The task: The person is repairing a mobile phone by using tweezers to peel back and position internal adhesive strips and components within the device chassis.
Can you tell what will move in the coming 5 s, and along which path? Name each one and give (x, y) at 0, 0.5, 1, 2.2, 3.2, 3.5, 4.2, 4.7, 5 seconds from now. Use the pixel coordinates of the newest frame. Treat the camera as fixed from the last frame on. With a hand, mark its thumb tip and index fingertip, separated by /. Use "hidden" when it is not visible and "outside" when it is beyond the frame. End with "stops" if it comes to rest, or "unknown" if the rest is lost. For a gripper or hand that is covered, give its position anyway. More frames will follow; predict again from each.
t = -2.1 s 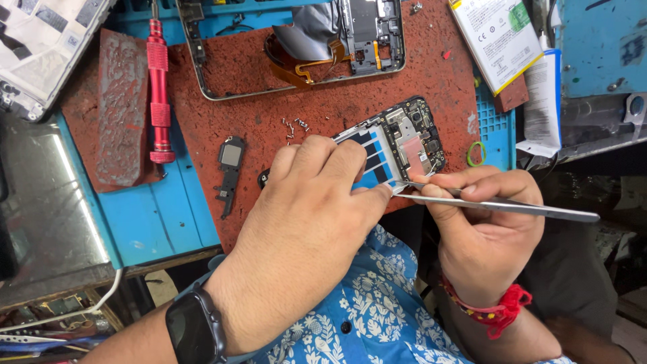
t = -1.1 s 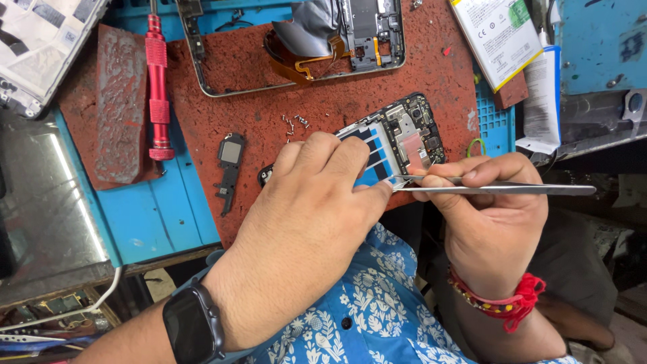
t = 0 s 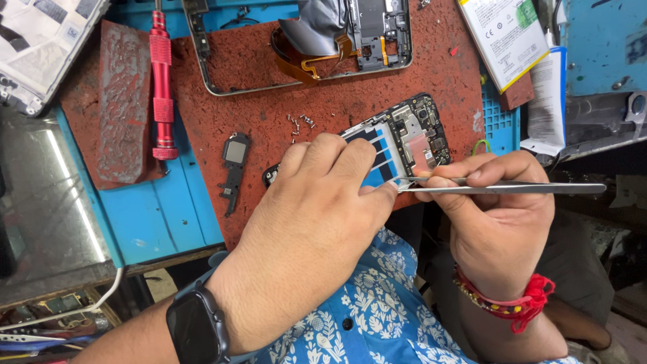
metal tweezers: (503, 188) (504, 191) (506, 194) (504, 207) (455, 220) (441, 224) (443, 221) (445, 223) (486, 182)
left hand: (373, 211)/(389, 188) (372, 210)/(385, 191) (372, 210)/(385, 191) (376, 197)/(413, 166) (381, 198)/(382, 191) (382, 201)/(378, 193) (356, 204)/(352, 194) (355, 210)/(356, 190) (345, 209)/(347, 189)
right hand: (438, 183)/(475, 184) (440, 182)/(475, 185) (437, 182)/(473, 186) (436, 193)/(472, 197) (455, 225)/(425, 195) (439, 211)/(408, 181) (444, 207)/(406, 183) (446, 207)/(409, 183) (480, 197)/(485, 148)

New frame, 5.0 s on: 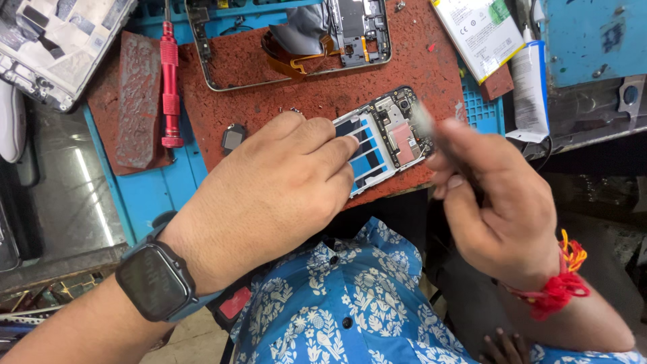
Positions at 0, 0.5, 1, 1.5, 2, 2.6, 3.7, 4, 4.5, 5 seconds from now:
metal tweezers: (457, 162) (416, 174) (404, 164) (402, 162) (401, 164) (400, 164) (398, 164) (397, 166) (397, 165) (461, 168)
clear plastic film: hidden hidden hidden hidden hidden (319, 175) (250, 201) (233, 207) (201, 289) hidden
left hand: (327, 189)/(329, 173) (326, 195)/(326, 182) (326, 194)/(318, 188) (328, 202)/(321, 193) (314, 211)/(314, 188) (281, 229)/(289, 199) (214, 255)/(217, 230) (200, 259)/(199, 235) (130, 310)/(116, 315) (223, 307)/(223, 284)
right hand: (456, 178)/(449, 128) (428, 200)/(416, 156) (416, 197)/(399, 144) (415, 197)/(397, 143) (414, 199)/(397, 144) (413, 197)/(394, 144) (412, 198)/(391, 145) (411, 200)/(391, 146) (409, 196)/(393, 148) (465, 203)/(467, 162)

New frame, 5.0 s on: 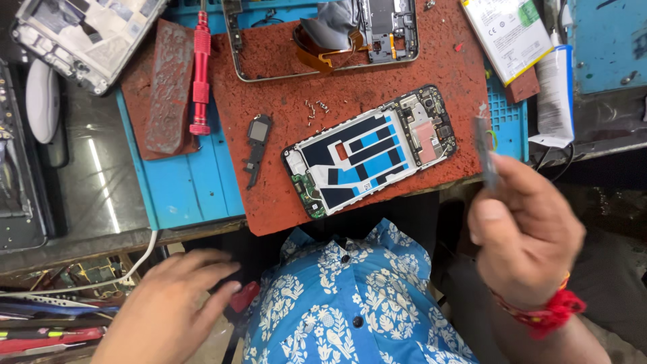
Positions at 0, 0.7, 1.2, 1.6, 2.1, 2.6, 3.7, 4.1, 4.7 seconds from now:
metal tweezers: (487, 167) (539, 204) (483, 199) (476, 211) (465, 215) stops
left hand: (233, 291)/(233, 269) (384, 229)/(381, 147) (372, 207)/(370, 161) (374, 206)/(367, 159) (369, 196)/(377, 157) (367, 195)/(376, 159) (367, 200)/(376, 160) (365, 200)/(375, 161) (379, 221)/(379, 161)
right hand: (489, 202)/(494, 161) (543, 214)/(529, 200) (451, 193)/(474, 192) (431, 198)/(465, 202) (424, 196)/(455, 203) (424, 196)/(455, 203) (422, 188)/(451, 197) stops

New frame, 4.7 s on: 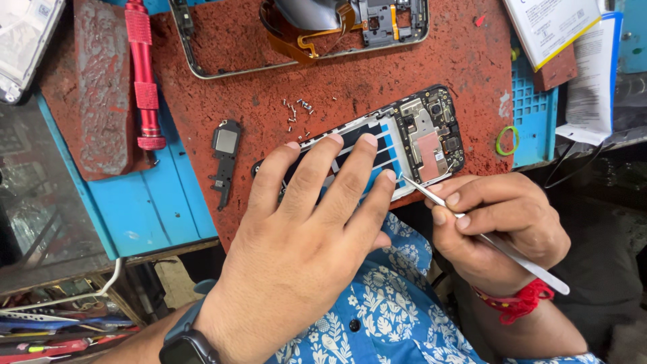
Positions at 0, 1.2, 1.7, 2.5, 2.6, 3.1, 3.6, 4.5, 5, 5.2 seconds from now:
metal tweezers: (482, 234) (465, 228) (468, 235) (485, 242) (469, 226) (459, 223) (454, 214) stops
left hand: (381, 247)/(382, 178) (384, 246)/(382, 175) (386, 239)/(393, 171) (379, 233)/(388, 171) (377, 229)/(389, 169) (370, 225)/(377, 165) (361, 220)/(374, 164) (369, 227)/(388, 168) (368, 217)/(379, 155) (366, 226)/(374, 162)
right hand: (432, 202)/(468, 217) (422, 206)/(458, 217) (421, 210)/(455, 221) (442, 199)/(456, 189) (416, 195)/(433, 174) (410, 178)/(413, 162) (408, 181)/(412, 163) (425, 183)/(409, 161) (426, 183)/(408, 159) (407, 184)/(412, 163)

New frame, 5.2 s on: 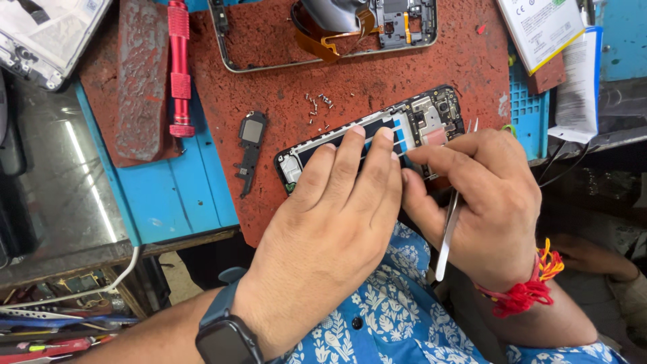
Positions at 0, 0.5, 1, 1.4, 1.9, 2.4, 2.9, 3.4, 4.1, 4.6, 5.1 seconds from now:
metal tweezers: (455, 200) (450, 193) (490, 219) (556, 246) (510, 228) (469, 211) (475, 220) (472, 211) (522, 201) (505, 215) (479, 214)
left hand: (377, 213)/(385, 152) (371, 211)/(377, 162) (368, 208)/(388, 147) (365, 214)/(392, 165) (372, 217)/(391, 171) (369, 221)/(388, 172) (370, 221)/(389, 172) (370, 220)/(389, 174) (371, 221)/(392, 175) (389, 192)/(411, 150) (388, 182)/(408, 148)
right hand: (413, 175)/(418, 155) (415, 168)/(416, 151) (452, 172)/(454, 163) (571, 233)/(545, 209) (439, 216)/(434, 180) (446, 212)/(422, 168) (447, 224)/(426, 177) (447, 218)/(423, 172) (522, 193)/(523, 195) (499, 218)/(530, 233) (465, 210)/(491, 220)

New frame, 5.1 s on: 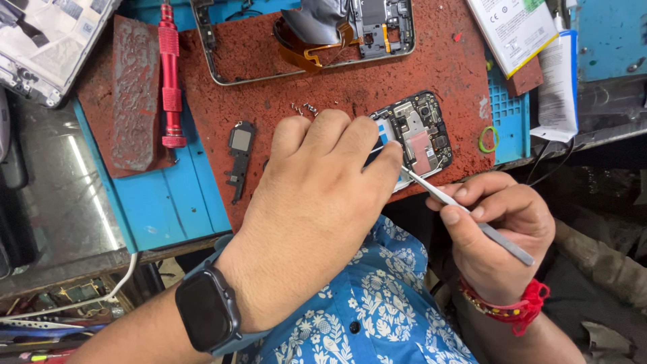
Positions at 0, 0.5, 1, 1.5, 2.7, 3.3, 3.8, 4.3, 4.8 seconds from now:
metal tweezers: (465, 214) (453, 224) (440, 229) (454, 224) (438, 248) (463, 254) (457, 246) (445, 238) (437, 258)
left hand: (371, 185)/(388, 152) (371, 180)/(407, 142) (369, 184)/(393, 163) (372, 189)/(398, 161) (383, 180)/(384, 177) (390, 182)/(389, 180) (388, 169)/(408, 168) (389, 162)/(402, 160) (334, 171)/(371, 152)
right hand: (452, 211)/(477, 220) (430, 216)/(459, 230) (414, 218)/(439, 235) (443, 230)/(478, 244) (413, 226)/(432, 245) (437, 238)/(464, 258) (438, 232)/(451, 248) (423, 225)/(443, 241) (411, 255)/(441, 261)

